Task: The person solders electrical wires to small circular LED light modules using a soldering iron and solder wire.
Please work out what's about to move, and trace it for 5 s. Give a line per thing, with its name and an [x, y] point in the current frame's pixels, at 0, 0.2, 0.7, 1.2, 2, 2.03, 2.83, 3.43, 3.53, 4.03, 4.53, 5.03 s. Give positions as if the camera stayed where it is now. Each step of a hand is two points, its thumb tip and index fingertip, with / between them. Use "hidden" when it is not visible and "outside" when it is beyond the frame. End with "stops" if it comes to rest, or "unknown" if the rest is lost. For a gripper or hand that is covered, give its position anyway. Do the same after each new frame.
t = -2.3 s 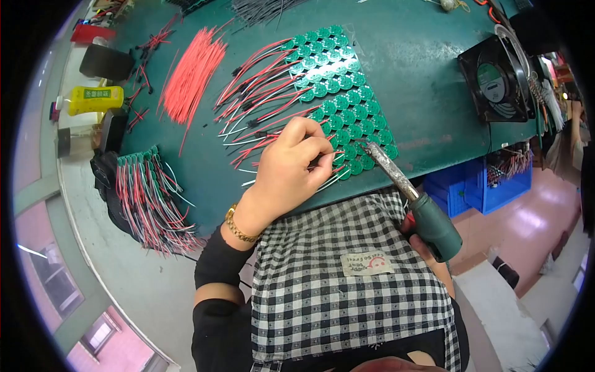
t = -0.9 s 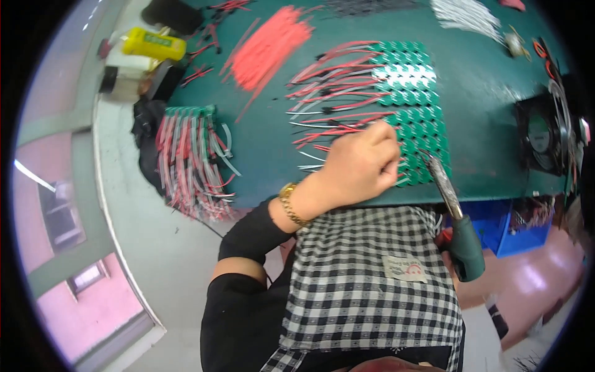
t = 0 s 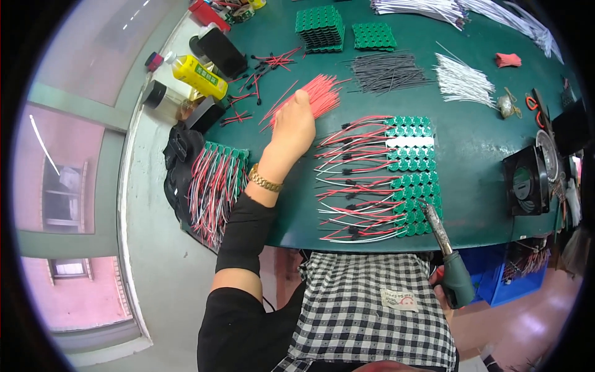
green soldering gun: [454, 265] [453, 263] [454, 261] [454, 269] [451, 287] [451, 287] [445, 297] [456, 295] [456, 296] [445, 288] stops
small bunch of red wires: hidden [305, 103] [283, 122] [270, 131] [392, 220] [391, 221] [394, 233] [394, 232] [394, 232] [392, 236] [390, 240] [390, 242]
left hand: [304, 109]/[303, 107] [305, 108]/[303, 106] [304, 150]/[300, 145] [304, 143]/[304, 140] [391, 223]/[394, 219] [391, 223]/[394, 219] [391, 232]/[393, 231] [391, 232]/[392, 230] [390, 232]/[390, 231] [388, 234]/[399, 221] [384, 237]/[398, 220] [384, 238]/[397, 219]
right hand: [430, 290]/[441, 266] [433, 285]/[438, 270] [430, 273]/[432, 268] [426, 264]/[422, 261] [431, 303]/[432, 297] [430, 304]/[432, 298] [424, 316]/[428, 304] [432, 311]/[438, 295] [430, 311]/[436, 294] [425, 311]/[430, 296] [423, 307]/[426, 289] [431, 283]/[430, 280]

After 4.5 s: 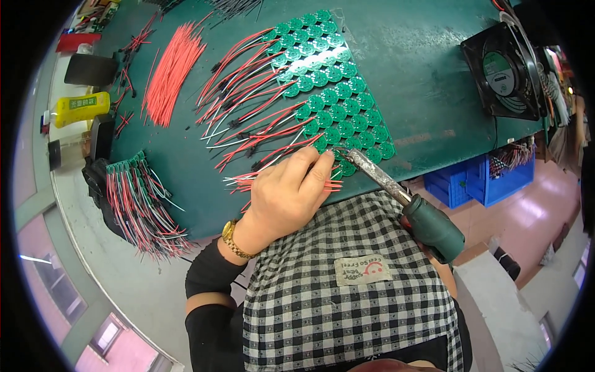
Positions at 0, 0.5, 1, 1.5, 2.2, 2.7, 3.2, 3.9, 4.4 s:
green soldering gun: [423, 212] [426, 212] [443, 198] [481, 111] [486, 116] [485, 131] [480, 129] [478, 125] [465, 133]
small bunch of red wires: [329, 184] [329, 186] [330, 189] [328, 190] [205, 228] hidden hidden hidden hidden
left hand: [321, 179]/[329, 155] [322, 181]/[327, 154] [318, 177]/[328, 157] [317, 179]/[327, 159] [206, 204]/[210, 191] [168, 68]/[157, 54] outside outside [237, 39]/[223, 32]
right hand: [404, 245]/[403, 222] [406, 214]/[406, 205] [415, 233]/[411, 197] [469, 159]/[445, 121] [469, 177]/[445, 128] [462, 190]/[446, 143] [454, 181]/[447, 139] [449, 174]/[440, 136] [439, 182]/[431, 146]

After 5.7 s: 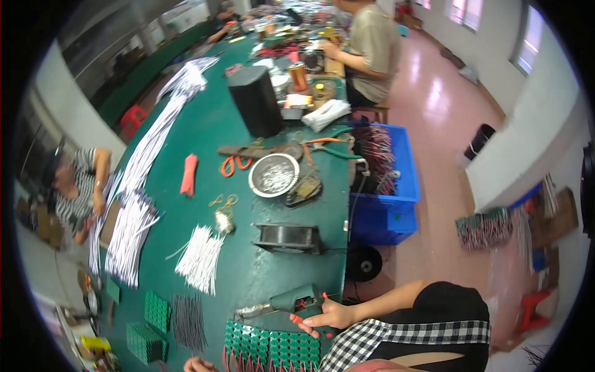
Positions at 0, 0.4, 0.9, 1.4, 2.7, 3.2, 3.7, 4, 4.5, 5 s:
green soldering gun: [289, 299] [289, 297] [286, 298] [286, 297] [295, 307] [253, 308] [251, 311] [256, 307] [257, 308] [260, 301]
small bunch of black wires: hidden hidden hidden hidden hidden [268, 360] [255, 355] [259, 354] [261, 355] [265, 368]
left hand: [194, 362]/[198, 357] [197, 359]/[191, 349] [199, 345]/[195, 336] [207, 350]/[204, 342] [277, 350]/[268, 344] [263, 353]/[261, 354] [255, 351]/[253, 352] [262, 351]/[262, 352] stops
right hand: [305, 321]/[293, 319] [300, 322]/[289, 317] [299, 323]/[289, 319] [298, 321]/[287, 316] [292, 340]/[281, 325] [267, 339]/[258, 325] [265, 351]/[251, 332] [267, 346]/[252, 327] [270, 347]/[252, 327] [269, 342]/[254, 322]

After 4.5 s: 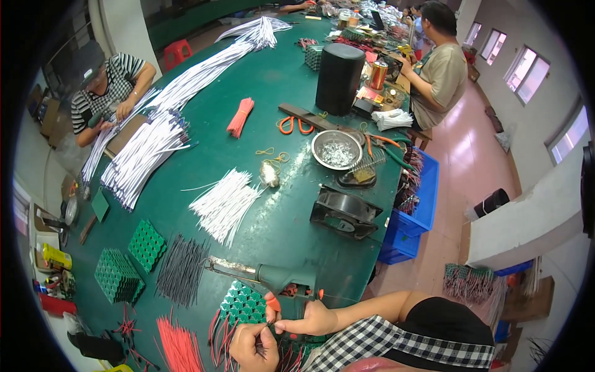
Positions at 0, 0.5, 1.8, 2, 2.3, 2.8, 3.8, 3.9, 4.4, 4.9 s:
green soldering gun: [279, 277] [287, 271] [297, 271] [297, 277] [293, 292] [293, 296] [302, 285] [303, 291] [302, 301] [304, 292]
small bunch of black wires: [267, 331] [265, 347] [207, 322] [219, 317] [218, 314] [219, 318] [220, 320] stops
left hand: [266, 331]/[266, 331] [270, 330]/[269, 332] [211, 321]/[206, 321] [221, 318]/[215, 315] [221, 317]/[216, 314] [222, 319]/[217, 318] [224, 318]/[219, 319] [226, 319]/[222, 320] stops
right hand: [279, 325]/[266, 298] [281, 319]/[271, 292] [304, 314]/[292, 288] [309, 315]/[296, 295] [306, 321]/[294, 309] [308, 328]/[302, 322] [312, 321]/[302, 301] [317, 323]/[301, 306] [313, 329]/[307, 318] [318, 324]/[304, 309]

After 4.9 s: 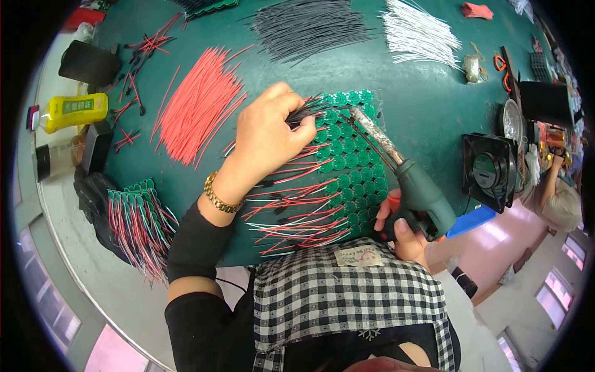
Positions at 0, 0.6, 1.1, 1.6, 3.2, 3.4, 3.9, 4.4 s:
green soldering gun: [417, 184] [420, 189] [408, 198] [401, 200] [406, 200] [400, 198] [416, 201] [504, 262]
small bunch of black wires: [300, 113] [284, 86] [288, 136] [293, 138] [298, 134] [298, 135] [298, 133] [293, 136]
left hand: [307, 120]/[299, 114] [288, 94]/[292, 86] [298, 135]/[293, 130] [302, 136]/[296, 136] [307, 133]/[300, 129] [308, 133]/[300, 130] [306, 133]/[299, 130] [302, 133]/[292, 134]
right hand: [394, 223]/[392, 193] [400, 228]/[395, 197] [386, 233]/[384, 206] [383, 233]/[380, 216] [381, 236]/[379, 216] [378, 232]/[375, 219] [389, 237]/[392, 204] [474, 269]/[490, 240]

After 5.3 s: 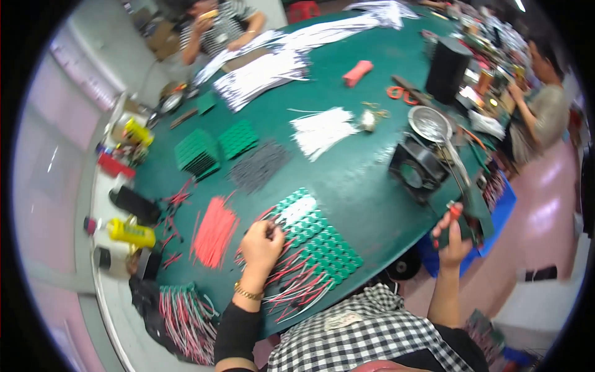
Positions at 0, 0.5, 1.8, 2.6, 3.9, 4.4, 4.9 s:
green soldering gun: [475, 203] [383, 219] [356, 248] [349, 251] [368, 260] [365, 255] [373, 257]
small bunch of black wires: [272, 230] [274, 229] [276, 235] [276, 236] [279, 245] stops
left hand: [275, 229]/[271, 228] [279, 229]/[274, 230] [282, 237]/[279, 236] [280, 236]/[277, 236] [286, 245]/[283, 245] stops
right hand: [453, 224]/[455, 205] [379, 252]/[372, 236] [363, 282]/[351, 270] [355, 286]/[350, 274] [368, 297]/[358, 272] [370, 288]/[357, 273] [371, 292]/[359, 269]

